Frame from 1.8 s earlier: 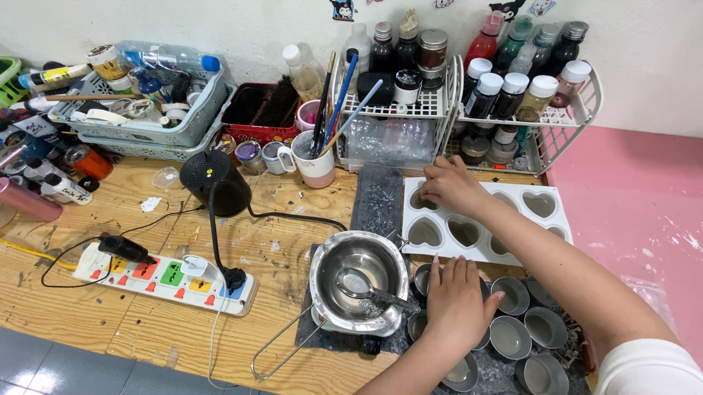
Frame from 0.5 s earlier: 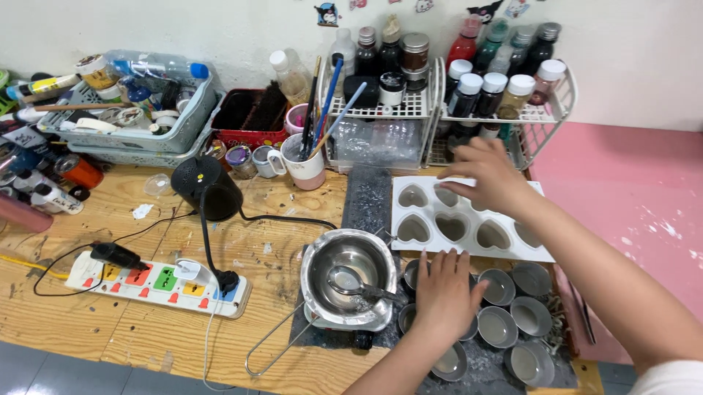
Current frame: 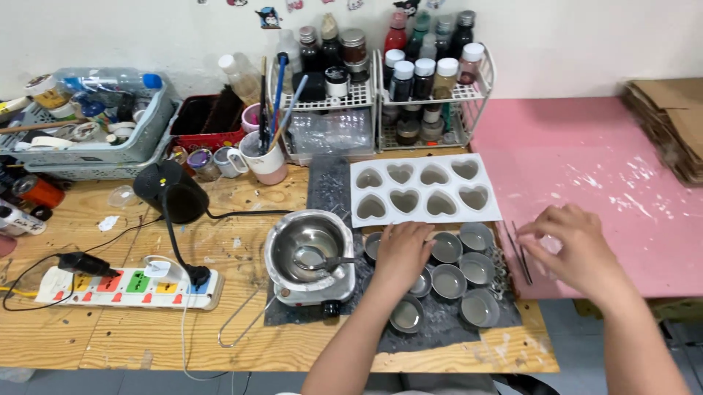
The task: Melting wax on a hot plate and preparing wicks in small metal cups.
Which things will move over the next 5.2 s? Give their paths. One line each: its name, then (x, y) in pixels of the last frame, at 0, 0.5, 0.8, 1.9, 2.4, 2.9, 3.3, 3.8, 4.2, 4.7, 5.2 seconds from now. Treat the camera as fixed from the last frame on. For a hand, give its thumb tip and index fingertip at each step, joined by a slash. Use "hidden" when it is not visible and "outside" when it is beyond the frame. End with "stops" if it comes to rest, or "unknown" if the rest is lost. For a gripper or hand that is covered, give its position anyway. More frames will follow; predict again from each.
short white wick with metal tab: hidden hidden hidden hidden (502, 267) (508, 271) (478, 272) (487, 263) stops
left hand: (433, 243)/(430, 226) (438, 246)/(437, 230) (439, 247)/(436, 230) (440, 248)/(436, 230) (441, 249)/(438, 232) (445, 251)/(442, 233) (481, 285)/(485, 266) (477, 273)/(488, 261) stops
right hand: (517, 248)/(522, 237) (506, 270)/(507, 262) (507, 268)/(508, 260) (507, 273)/(505, 264) (511, 275)/(512, 262) (519, 277)/(515, 270) (491, 281)/(490, 271) (491, 271)/(494, 264) stops

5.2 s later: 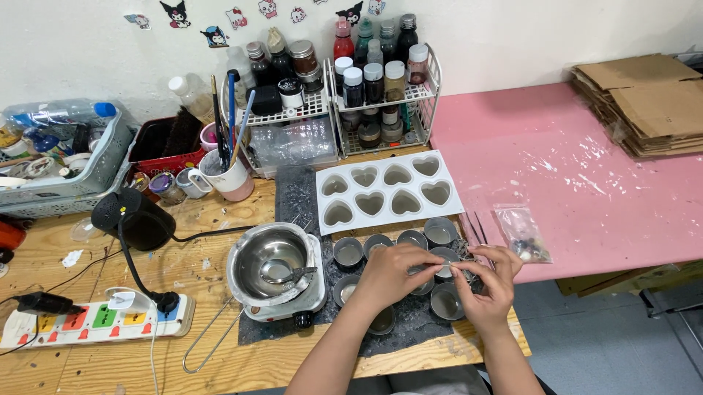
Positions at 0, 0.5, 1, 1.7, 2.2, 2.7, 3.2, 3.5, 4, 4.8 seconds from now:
left hand: (439, 271)/(442, 261) (438, 271)/(439, 257) (435, 268)/(434, 251) (420, 276)/(426, 264) stops
right hand: (451, 270)/(456, 265) (454, 268)/(459, 264) (457, 265)/(462, 262) (452, 269)/(449, 263) (446, 269)/(445, 262) (448, 269)/(448, 261) (449, 269)/(444, 259) (448, 269)/(445, 262) (455, 266)/(451, 251) (473, 290)/(472, 280)

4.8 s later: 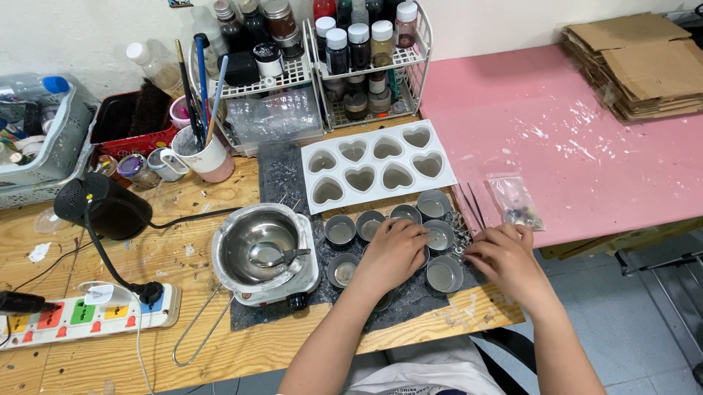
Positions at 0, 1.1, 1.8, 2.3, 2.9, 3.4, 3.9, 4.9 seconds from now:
short white wick with metal tab: (465, 253) (452, 239) (452, 241) (458, 213) (431, 206) stops
left hand: (420, 253)/(425, 241) (443, 250)/(450, 235) (442, 245)/(446, 232) (418, 238)/(418, 215) (424, 243)/(420, 221) stops
right hand: (469, 263)/(468, 253) (457, 246)/(460, 239) (460, 247)/(462, 237) (464, 220)/(465, 211) (436, 208)/(435, 204) stops

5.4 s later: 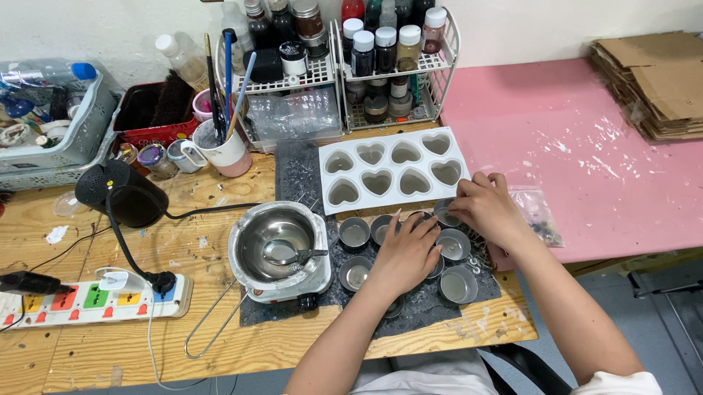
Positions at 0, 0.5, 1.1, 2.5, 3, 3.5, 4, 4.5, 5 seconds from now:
short white wick with metal tab: hidden hidden hidden hidden hidden hidden (484, 241) (480, 240) (458, 248)
left hand: (439, 250)/(437, 230) (440, 250)/(436, 231) (440, 251)/(436, 232) (438, 250)/(434, 231) (437, 248)/(432, 229) (430, 246)/(429, 227) (429, 247)/(430, 227) (443, 253)/(446, 231) (459, 254)/(462, 241)
right hand: (454, 216)/(454, 211) (451, 216)/(452, 210) (453, 218)/(455, 212) (455, 217)/(454, 211) (455, 218)/(454, 211) (474, 215)/(481, 208) (494, 244)/(490, 238) (494, 246)/(489, 236) (472, 254)/(468, 245)

